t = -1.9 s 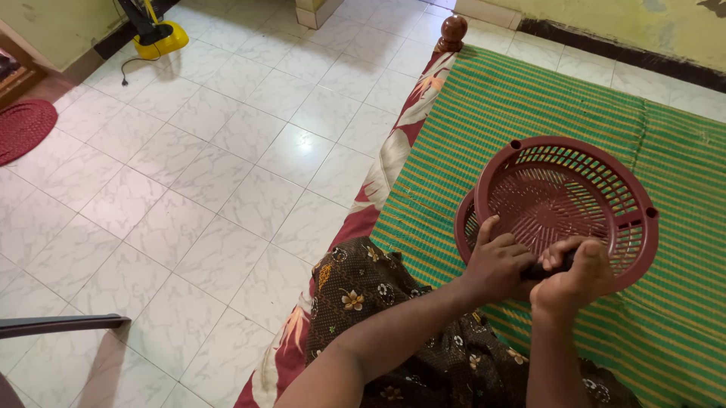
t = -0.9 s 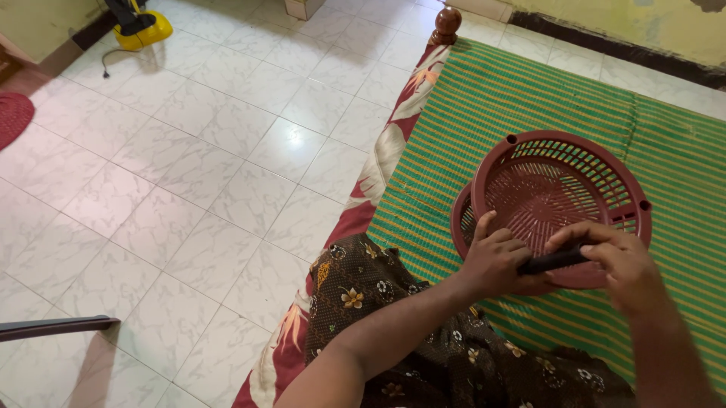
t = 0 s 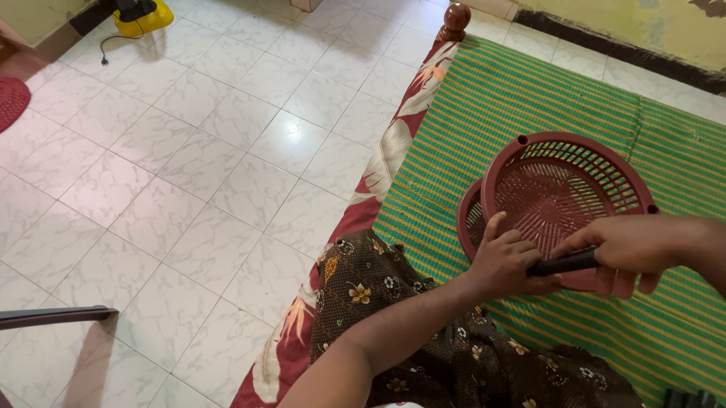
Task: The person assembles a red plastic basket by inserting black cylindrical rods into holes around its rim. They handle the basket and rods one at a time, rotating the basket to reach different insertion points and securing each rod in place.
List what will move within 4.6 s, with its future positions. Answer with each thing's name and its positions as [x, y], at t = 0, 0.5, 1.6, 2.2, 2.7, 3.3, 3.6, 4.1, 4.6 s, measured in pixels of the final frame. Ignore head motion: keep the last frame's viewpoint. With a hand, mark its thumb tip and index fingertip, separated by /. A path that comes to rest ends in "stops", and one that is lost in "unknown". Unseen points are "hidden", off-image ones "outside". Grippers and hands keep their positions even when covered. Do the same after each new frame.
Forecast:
left hand: [556, 286]/[526, 268] [554, 279]/[529, 267] [547, 275]/[530, 262] [551, 278]/[529, 263] [541, 268]/[531, 263] [540, 263]/[530, 263] [540, 274]/[527, 265] [544, 277]/[530, 261] [544, 283]/[525, 268]
right hand: [605, 260]/[556, 252] [611, 244]/[581, 237] [579, 235]/[570, 255] [604, 259]/[566, 230] [567, 237]/[559, 257] [548, 262]/[565, 254] [541, 241]/[543, 256] [555, 261]/[568, 244] [565, 264]/[543, 264]

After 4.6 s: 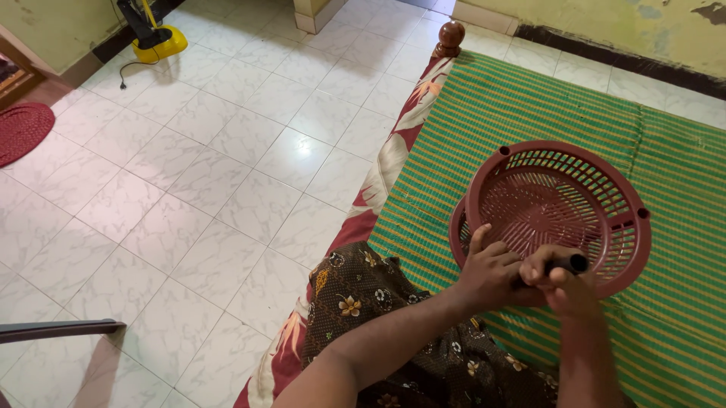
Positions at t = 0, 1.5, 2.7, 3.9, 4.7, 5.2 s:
red plastic two-tier basket rack: [555, 220] [558, 220] [559, 221] [589, 205] [589, 205] [574, 206]
black cylindrical rod: [554, 270] [557, 271] [555, 275] outside [717, 381] hidden
left hand: [537, 291]/[517, 277] [544, 291]/[522, 275] [532, 274]/[525, 271] [599, 343]/[616, 325] [586, 313]/[606, 290] [530, 266]/[536, 248]
right hand: [554, 272]/[534, 272] [579, 266]/[539, 266] [539, 250]/[538, 262] [657, 375]/[689, 362] outside [646, 310]/[663, 293]

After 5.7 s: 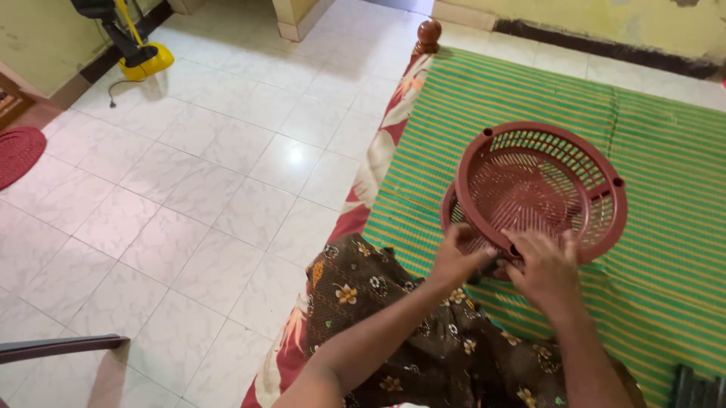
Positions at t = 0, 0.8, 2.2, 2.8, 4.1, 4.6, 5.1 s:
red plastic two-tier basket rack: [537, 197] [529, 195] [541, 198] [563, 197] [628, 156] [604, 183] [571, 207]
left hand: [489, 249]/[473, 228] [487, 245]/[489, 231] [487, 241]/[476, 227] [494, 238]/[504, 223] [566, 217]/[579, 194] [580, 243]/[586, 210] [592, 246]/[585, 221]
right hand: [500, 265]/[506, 228] [492, 255]/[492, 214] [503, 286]/[513, 270] [480, 255]/[491, 239] [554, 242]/[562, 219] [560, 247]/[569, 231] [580, 255]/[586, 230]

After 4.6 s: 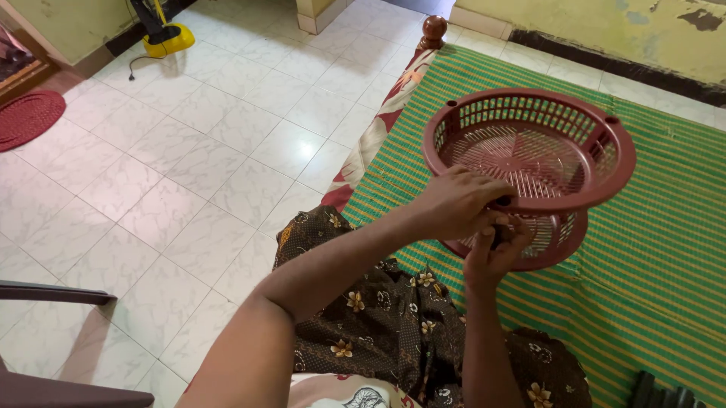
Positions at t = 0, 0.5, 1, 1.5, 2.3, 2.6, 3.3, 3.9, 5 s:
red plastic two-tier basket rack: [526, 167] [491, 184] [486, 175] [487, 175] [486, 183] [489, 185] [484, 178] [494, 164] [476, 178]
left hand: [501, 221]/[512, 192] [509, 224]/[509, 202] [514, 215]/[514, 198] [524, 220]/[537, 189] [501, 244]/[522, 183] [399, 219]/[415, 192] [461, 191]/[466, 178] [507, 213]/[521, 160] [504, 216]/[515, 183]
right hand: [491, 228]/[506, 216] [499, 232]/[511, 212] [501, 216]/[498, 212] [503, 222]/[508, 208] [527, 241]/[538, 218] [528, 249]/[537, 227] [488, 225]/[518, 211] [457, 229]/[471, 209] [494, 228]/[496, 213]

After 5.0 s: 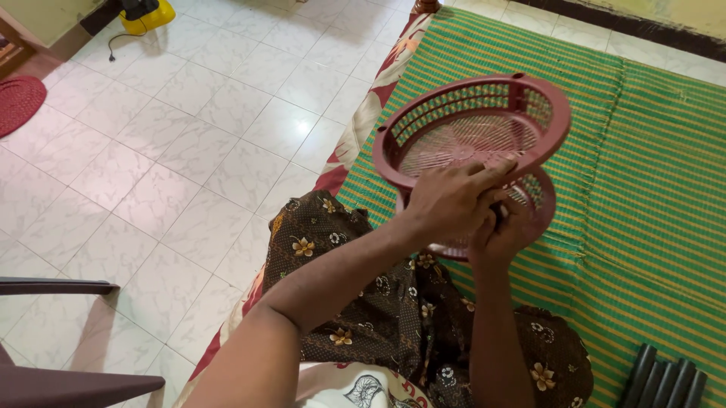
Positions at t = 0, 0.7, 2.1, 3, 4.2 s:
red plastic two-tier basket rack: [473, 153] [479, 155] [494, 160] [486, 150] [466, 154]
left hand: [504, 192]/[515, 157] [490, 211]/[500, 161] [451, 227]/[434, 193] [533, 153]/[526, 125] [507, 191]/[489, 184]
right hand: [494, 205]/[495, 189] [508, 211]/[511, 188] [566, 214]/[573, 192] [425, 210]/[438, 190] [482, 204]/[501, 189]

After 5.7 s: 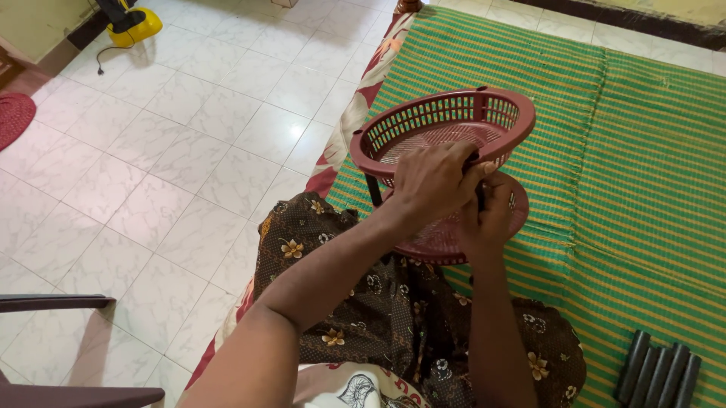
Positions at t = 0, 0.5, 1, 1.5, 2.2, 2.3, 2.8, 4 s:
red plastic two-tier basket rack: [445, 161] [472, 146] [448, 154] [455, 144] [454, 143] [456, 139] [455, 137] [479, 130]
left hand: [490, 167]/[468, 161] [498, 178]/[486, 155] [493, 177]/[486, 152] [489, 181]/[490, 149] [493, 177]/[493, 147] [491, 180]/[495, 155] [488, 176]/[487, 150] [494, 189]/[464, 178]
right hand: [470, 183]/[473, 173] [469, 192]/[484, 184] [469, 189]/[493, 175] [470, 191]/[490, 173] [470, 192]/[491, 172] [463, 190]/[479, 170] [463, 191]/[483, 166] [460, 200]/[479, 178]

